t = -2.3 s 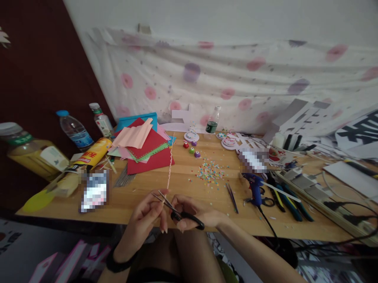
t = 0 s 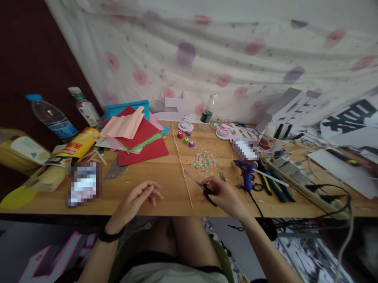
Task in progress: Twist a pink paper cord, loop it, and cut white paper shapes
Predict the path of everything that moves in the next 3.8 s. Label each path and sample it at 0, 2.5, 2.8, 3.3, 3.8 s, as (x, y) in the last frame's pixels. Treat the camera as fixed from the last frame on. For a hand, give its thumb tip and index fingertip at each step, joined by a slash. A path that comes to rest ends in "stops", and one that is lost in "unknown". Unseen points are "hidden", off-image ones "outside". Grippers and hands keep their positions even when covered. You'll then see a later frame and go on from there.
black-handled scissors: (204, 189) (242, 198) stops
twisted pink paper cord: (181, 165) (189, 166) (192, 171) (192, 169) (184, 165)
left hand: (155, 186)/(159, 188) (156, 195)/(157, 195) (152, 183)/(156, 183) (139, 176)/(143, 172) (108, 167)/(129, 165)
right hand: (199, 195)/(203, 186) (228, 134)/(220, 129) (242, 157)/(242, 162) (250, 171)/(256, 168) (252, 166)/(256, 169)

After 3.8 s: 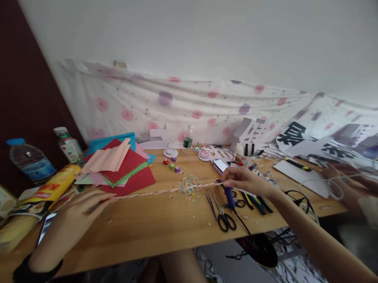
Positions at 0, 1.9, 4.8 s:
twisted pink paper cord: (168, 191) hidden (190, 146)
clear empty bottle with green label: (188, 139) (193, 131) (155, 107)
left hand: (92, 205)/(114, 199) (194, 124)/(190, 123) (141, 129)/(138, 123)

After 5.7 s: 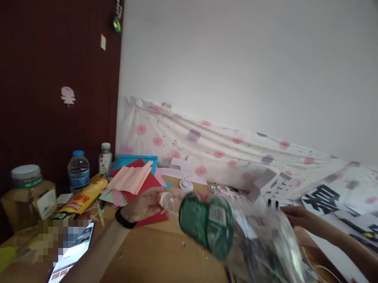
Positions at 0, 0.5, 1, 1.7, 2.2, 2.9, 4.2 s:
twisted pink paper cord: (214, 202) (215, 196) (208, 222) (226, 262) (210, 223) outside (220, 269)
clear empty bottle with green label: (216, 228) (171, 215) (167, 167) outside (175, 206) outside outside
left hand: (165, 195)/(171, 198) (158, 207)/(163, 207) (142, 185)/(141, 177) (145, 248)/(153, 246) (160, 212)/(160, 209) (192, 271)/(191, 270) (218, 264)/(218, 263)
right hand: (276, 209)/(284, 224) (268, 191)/(269, 200) (258, 262)/(264, 281) unknown

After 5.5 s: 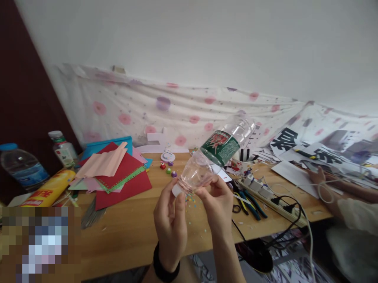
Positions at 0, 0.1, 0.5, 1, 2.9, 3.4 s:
twisted pink paper cord: (188, 187) (189, 189) (196, 191) (195, 201) (182, 200) (174, 203)
clear empty bottle with green label: (219, 149) (222, 150) (234, 159) (226, 161) (186, 164) (179, 168)
left hand: (180, 193)/(177, 180) (182, 194)/(182, 183) (192, 193)/(200, 186) (191, 202)/(198, 203) (179, 209)/(192, 208) (188, 209)/(178, 219)
right hand: (194, 186)/(203, 185) (194, 192)/(203, 172) (202, 202)/(200, 170) (198, 217)/(194, 183) (180, 198)/(169, 201) (182, 197)/(166, 189)

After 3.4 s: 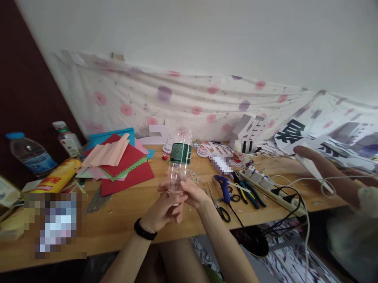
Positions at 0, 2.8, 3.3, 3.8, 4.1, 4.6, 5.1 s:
twisted pink paper cord: (175, 189) (174, 215) (179, 210) (187, 211) (186, 209) (181, 216) (176, 201)
clear empty bottle with green label: (180, 157) (179, 182) (180, 178) (181, 183) (181, 181) (181, 184) (183, 172)
right hand: (182, 184)/(167, 177) (183, 172)/(175, 166) (189, 171)/(175, 176) (191, 172)/(172, 182) (189, 173)/(173, 183) (188, 176)/(174, 181) (187, 170)/(179, 172)

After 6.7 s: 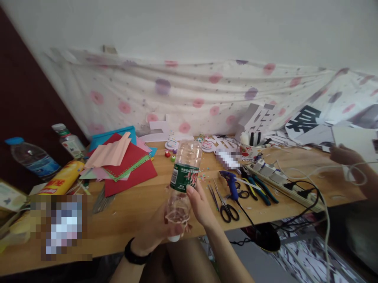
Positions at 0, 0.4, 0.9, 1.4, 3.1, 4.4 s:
twisted pink paper cord: (177, 217) (173, 221) (177, 221) (172, 221) hidden (168, 219)
clear empty bottle with green label: (184, 182) (179, 185) (182, 181) (179, 185) (178, 197) (183, 181)
left hand: (184, 227)/(189, 212) (182, 233)/(185, 223) (189, 232)/(188, 201) (186, 231)/(185, 207) unknown
right hand: (183, 184)/(180, 172) (179, 189)/(175, 174) (181, 185)/(178, 174) (179, 190)/(174, 177) (175, 213)/(174, 188) (182, 188)/(180, 179)

